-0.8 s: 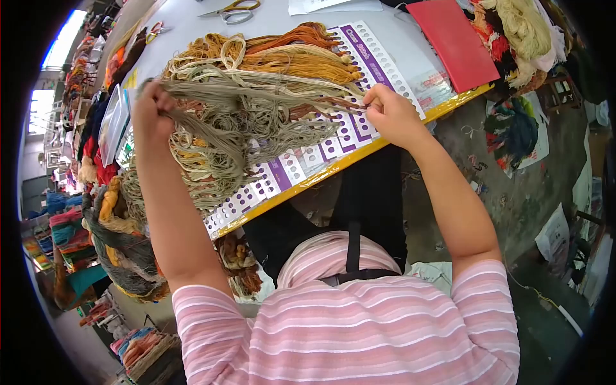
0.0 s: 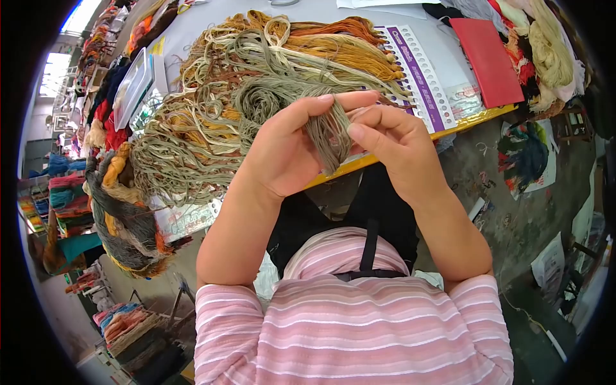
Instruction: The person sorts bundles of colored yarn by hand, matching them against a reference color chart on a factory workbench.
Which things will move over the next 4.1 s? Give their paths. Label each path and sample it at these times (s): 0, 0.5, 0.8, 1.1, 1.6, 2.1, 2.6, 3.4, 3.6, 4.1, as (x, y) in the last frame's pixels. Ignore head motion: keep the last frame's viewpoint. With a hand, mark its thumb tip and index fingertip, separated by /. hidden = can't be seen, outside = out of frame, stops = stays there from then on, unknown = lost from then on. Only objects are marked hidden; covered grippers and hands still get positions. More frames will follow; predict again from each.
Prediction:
grey-green yarn bundle: (300, 111) (289, 112) (288, 112) (286, 111) (290, 107) (264, 96) (311, 95) (320, 93) (320, 85) (325, 84)
single grey-green yarn strand: hidden hidden hidden (341, 131) (359, 138) (501, 163) (482, 147) (424, 110) (430, 115) (431, 106)
left hand: (325, 96)/(372, 96) (334, 124)/(345, 98) (328, 117)/(338, 92) (327, 123)/(338, 93) (336, 132)/(348, 99) (134, 101)/(134, 102) (394, 105)/(399, 105) (421, 108)/(418, 109) (366, 70)/(368, 71) (425, 108)/(421, 104)
right hand: (354, 130)/(348, 128) (352, 138)/(346, 138) (358, 135)/(350, 136) (358, 142)/(350, 139) (354, 157)/(351, 149) (574, 174)/(573, 164) (491, 104)/(482, 100) (435, 119)/(431, 114) (435, 116)/(432, 109) (437, 107)/(435, 103)

